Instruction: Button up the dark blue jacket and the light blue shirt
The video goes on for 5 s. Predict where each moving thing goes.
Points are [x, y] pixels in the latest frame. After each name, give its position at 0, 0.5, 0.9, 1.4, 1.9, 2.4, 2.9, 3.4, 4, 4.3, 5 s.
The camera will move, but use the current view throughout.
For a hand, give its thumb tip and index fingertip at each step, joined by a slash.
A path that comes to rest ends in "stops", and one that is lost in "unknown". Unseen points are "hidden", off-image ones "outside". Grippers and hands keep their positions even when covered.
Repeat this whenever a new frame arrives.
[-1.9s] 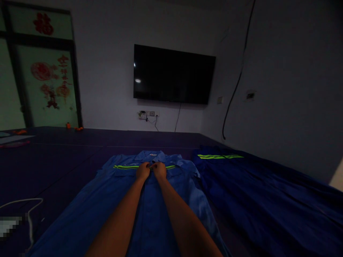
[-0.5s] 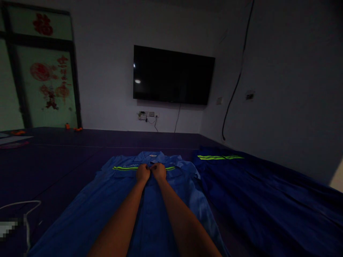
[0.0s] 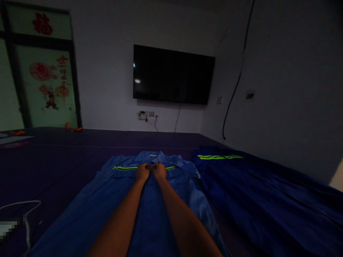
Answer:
light blue shirt: [150, 206] [150, 205] [150, 205] [150, 205] [150, 205] [150, 206] [150, 207] [150, 205] [150, 204] [150, 204] [148, 219]
left hand: [148, 168]/[149, 166] [148, 167]/[149, 165] [147, 168]/[149, 164] [147, 168]/[150, 166] [147, 169]/[150, 166] [146, 170]/[150, 166] [147, 170]/[151, 166] [148, 169]/[150, 166] [149, 168]/[150, 171] [150, 167]/[151, 170] [153, 174]/[148, 181]
right hand: [154, 169]/[151, 168] [154, 168]/[151, 168] [154, 168]/[151, 169] [153, 168]/[152, 169] [153, 168]/[152, 168] [153, 168]/[152, 168] [151, 169]/[154, 163] [151, 168]/[152, 166] [153, 167]/[154, 167] [153, 167]/[154, 167] [155, 180]/[151, 169]

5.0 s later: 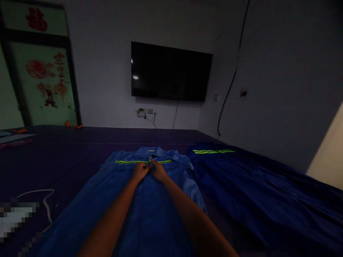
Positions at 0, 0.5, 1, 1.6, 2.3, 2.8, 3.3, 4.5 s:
light blue shirt: [147, 203] [145, 212] [144, 211] [144, 207] stops
left hand: [151, 166]/[147, 172] [145, 174]/[145, 178] [146, 174]/[145, 177] [145, 172]/[144, 176] [145, 171]/[146, 173] [146, 170]/[146, 175] [147, 169]/[146, 176] [149, 169]/[146, 177]
right hand: [153, 171]/[149, 162] [151, 178]/[147, 177] [151, 177]/[148, 178] [149, 176]/[148, 175] stops

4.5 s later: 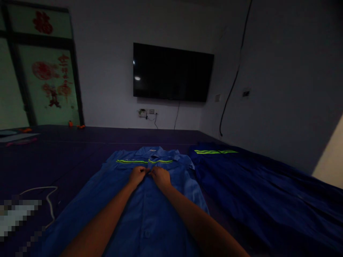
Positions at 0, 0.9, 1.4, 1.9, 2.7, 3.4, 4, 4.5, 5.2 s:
light blue shirt: [146, 203] [145, 204] [145, 212] [145, 217] stops
left hand: [150, 168]/[147, 176] [150, 168]/[149, 173] [146, 181]/[146, 175] [148, 193]/[148, 182] stops
right hand: [150, 174]/[151, 173] [149, 172]/[151, 174] [152, 189]/[149, 185] [150, 198]/[149, 197] [148, 198]/[150, 196] [150, 196]/[150, 197] [150, 195]/[148, 195] [151, 195]/[148, 195] [150, 195]/[151, 194]

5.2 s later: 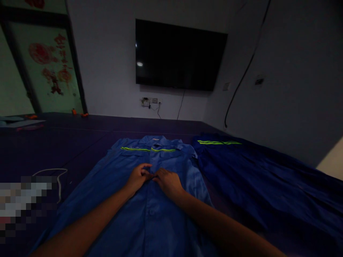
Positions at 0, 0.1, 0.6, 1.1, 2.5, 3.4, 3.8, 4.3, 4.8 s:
light blue shirt: [149, 196] [149, 196] [149, 196] [149, 197] [149, 197] [147, 205] [147, 209] [148, 211] [146, 212]
left hand: [154, 176]/[152, 166] [154, 176]/[153, 166] [156, 177]/[154, 167] [156, 177]/[154, 168] [155, 173]/[154, 167] [156, 188]/[148, 190] [155, 192]/[145, 194] [158, 202]/[147, 206] [152, 201]/[150, 202]
right hand: [155, 179]/[155, 178] [155, 179]/[155, 178] [155, 180]/[156, 178] [155, 180]/[156, 178] [158, 176]/[157, 178] [194, 248]/[203, 239] [234, 252]/[241, 241] [206, 201]/[200, 196] [146, 196]/[145, 198]

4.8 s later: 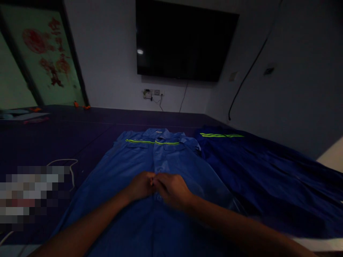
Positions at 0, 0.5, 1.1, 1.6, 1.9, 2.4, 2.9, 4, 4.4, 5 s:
left hand: [159, 188]/[157, 189] [163, 186]/[154, 187] [166, 191]/[157, 195] [162, 194]/[158, 194] [163, 194]/[157, 194] [160, 194]/[154, 195] [162, 193]/[154, 193] [164, 192]/[153, 191] [164, 191]/[154, 191] [164, 195]/[155, 195]
right hand: [154, 184]/[153, 185] [160, 202]/[160, 201] [162, 201]/[162, 202] [162, 201]/[163, 204] [162, 201]/[164, 204] [162, 201]/[162, 204] [161, 201]/[160, 203] [161, 200]/[162, 203] [161, 199]/[162, 202] [161, 203]/[162, 201]

